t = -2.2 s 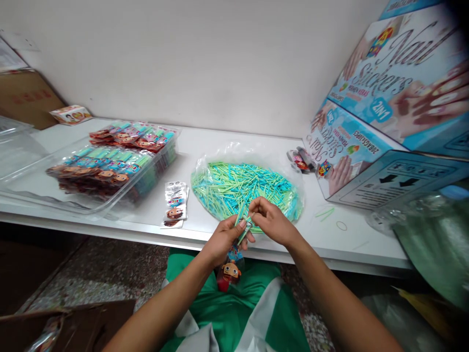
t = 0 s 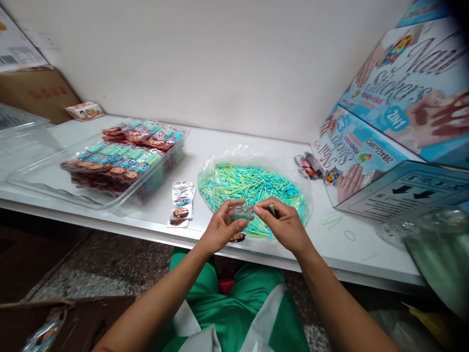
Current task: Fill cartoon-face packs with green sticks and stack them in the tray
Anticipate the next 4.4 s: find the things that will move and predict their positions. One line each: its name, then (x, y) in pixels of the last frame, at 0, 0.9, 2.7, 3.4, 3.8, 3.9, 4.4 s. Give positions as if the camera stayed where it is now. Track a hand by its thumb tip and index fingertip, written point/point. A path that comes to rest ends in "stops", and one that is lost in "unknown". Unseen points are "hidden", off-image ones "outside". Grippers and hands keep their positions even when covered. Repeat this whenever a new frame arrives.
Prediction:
cartoon-face pack: (240, 221) (77, 143) hidden hidden hidden hidden hidden
cartoon-face pack: (182, 202) (182, 202) hidden (232, 241) (236, 230) (231, 227) (228, 220)
left hand: (248, 222)/(246, 205) (82, 142)/(56, 123) unknown
right hand: (258, 209)/(256, 211) (257, 207)/(257, 208) (262, 222)/(262, 224) (258, 213)/(257, 210) (268, 190)/(268, 193) (270, 189)/(268, 193) (262, 199)/(266, 200)

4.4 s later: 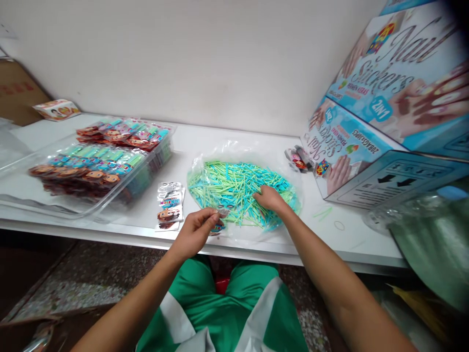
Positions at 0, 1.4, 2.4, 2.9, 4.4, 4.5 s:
cartoon-face pack: (218, 221) (245, 224) (222, 228) (228, 234) (224, 230) (223, 228)
bunch of green sticks: hidden (248, 200) (245, 211) (243, 206) (243, 218) (242, 219)
left hand: (219, 216)/(225, 217) (238, 205)/(243, 206) (224, 208)/(228, 206) (239, 217)/(242, 215) (238, 223)/(236, 228) (237, 224)/(234, 230)
right hand: (255, 195)/(259, 196) (253, 188)/(252, 190) (248, 218)/(249, 218) (242, 211)/(250, 218) (246, 227)/(253, 230) (246, 229)/(253, 231)

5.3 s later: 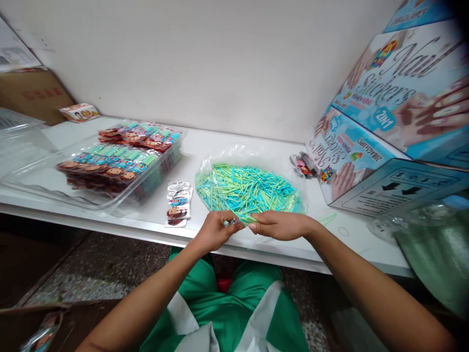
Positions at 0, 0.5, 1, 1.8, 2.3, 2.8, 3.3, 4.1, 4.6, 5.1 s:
cartoon-face pack: (230, 225) (241, 233) (236, 265) (236, 263) (236, 265) stops
left hand: (244, 224)/(241, 230) (247, 233)/(245, 233) (256, 231)/(254, 237) (249, 227)/(252, 231) (249, 228)/(252, 234) stops
right hand: (251, 228)/(260, 235) (257, 230)/(250, 226) (240, 208)/(244, 215) (252, 220)/(250, 217) (251, 218)/(250, 221) (251, 218)/(249, 218) (252, 220)/(250, 217) (250, 217)/(248, 215) (249, 217)/(247, 213) (251, 218)/(248, 218)

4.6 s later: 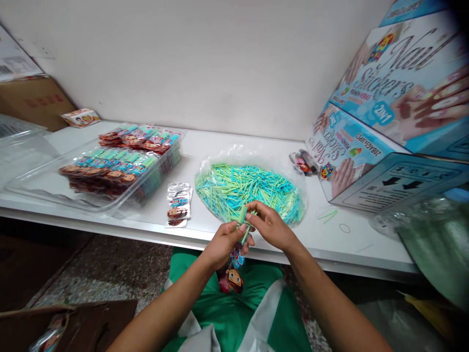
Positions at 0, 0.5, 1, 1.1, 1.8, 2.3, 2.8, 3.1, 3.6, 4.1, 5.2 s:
cartoon-face pack: (236, 266) (235, 266) (232, 266) (231, 265) (231, 240) (235, 217) (239, 225) (241, 215) (243, 223) (239, 221) (111, 162)
bunch of green sticks: (244, 223) (245, 224) (245, 225) (244, 225) (237, 213) hidden hidden hidden hidden hidden hidden
left hand: (248, 225)/(254, 232) (249, 226)/(254, 232) (248, 225)/(253, 233) (248, 226)/(253, 236) (238, 213)/(243, 219) (243, 222)/(240, 203) (237, 219)/(236, 198) (233, 216)/(235, 201) (236, 219)/(232, 203) (241, 223)/(238, 212) (112, 159)/(107, 149)
right hand: (247, 215)/(245, 212) (249, 217)/(247, 217) (249, 219)/(245, 222) (247, 218)/(243, 221) (247, 211)/(248, 213) (251, 207)/(247, 209) (247, 209)/(244, 212) (249, 207)/(246, 209) (251, 206)/(249, 210) (255, 201)/(253, 204) (255, 202)/(253, 201)

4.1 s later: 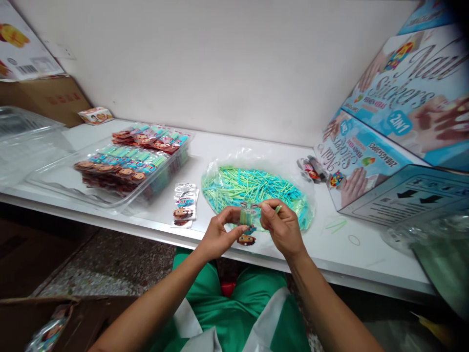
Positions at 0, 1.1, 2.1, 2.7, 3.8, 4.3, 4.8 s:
cartoon-face pack: (248, 225) (124, 159) hidden hidden hidden hidden hidden
cartoon-face pack: (185, 204) (185, 204) hidden (226, 250) (235, 249) (250, 242) (237, 221)
bunch of blue and green sticks: hidden hidden hidden hidden (268, 195) (262, 203) (254, 222)
left hand: (249, 228)/(246, 216) (125, 157)/(121, 146) unknown
right hand: (265, 206)/(262, 209) (264, 207)/(261, 206) (262, 206)/(267, 214) (245, 227)/(248, 235) (268, 184)/(265, 192) (259, 203)/(256, 211) (259, 225)/(263, 226)

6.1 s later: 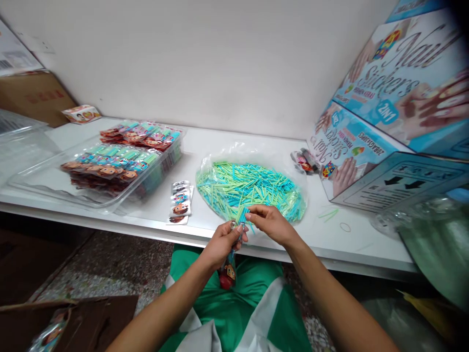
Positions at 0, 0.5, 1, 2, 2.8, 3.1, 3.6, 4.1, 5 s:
cartoon-face pack: (231, 260) (237, 264) (233, 266) (231, 270) (231, 273) (230, 273) (230, 273) (230, 251) (230, 222)
bunch of blue and green sticks: (243, 219) (241, 222) (240, 223) (243, 229) (244, 232) (244, 232) (244, 232) (234, 218) hidden
left hand: (245, 225)/(248, 231) (250, 232)/(251, 234) (249, 232)/(253, 236) (248, 234)/(255, 239) (248, 236)/(257, 241) (249, 238)/(258, 243) (248, 237)/(258, 242) (241, 225)/(245, 228) (235, 229)/(237, 221)
right hand: (248, 216)/(245, 216) (244, 220)/(240, 215) (245, 220)/(244, 219) (248, 221)/(245, 216) (245, 222)/(241, 219) (245, 223)/(244, 224) (248, 224)/(246, 220) (244, 222)/(244, 217) (245, 209)/(244, 188)

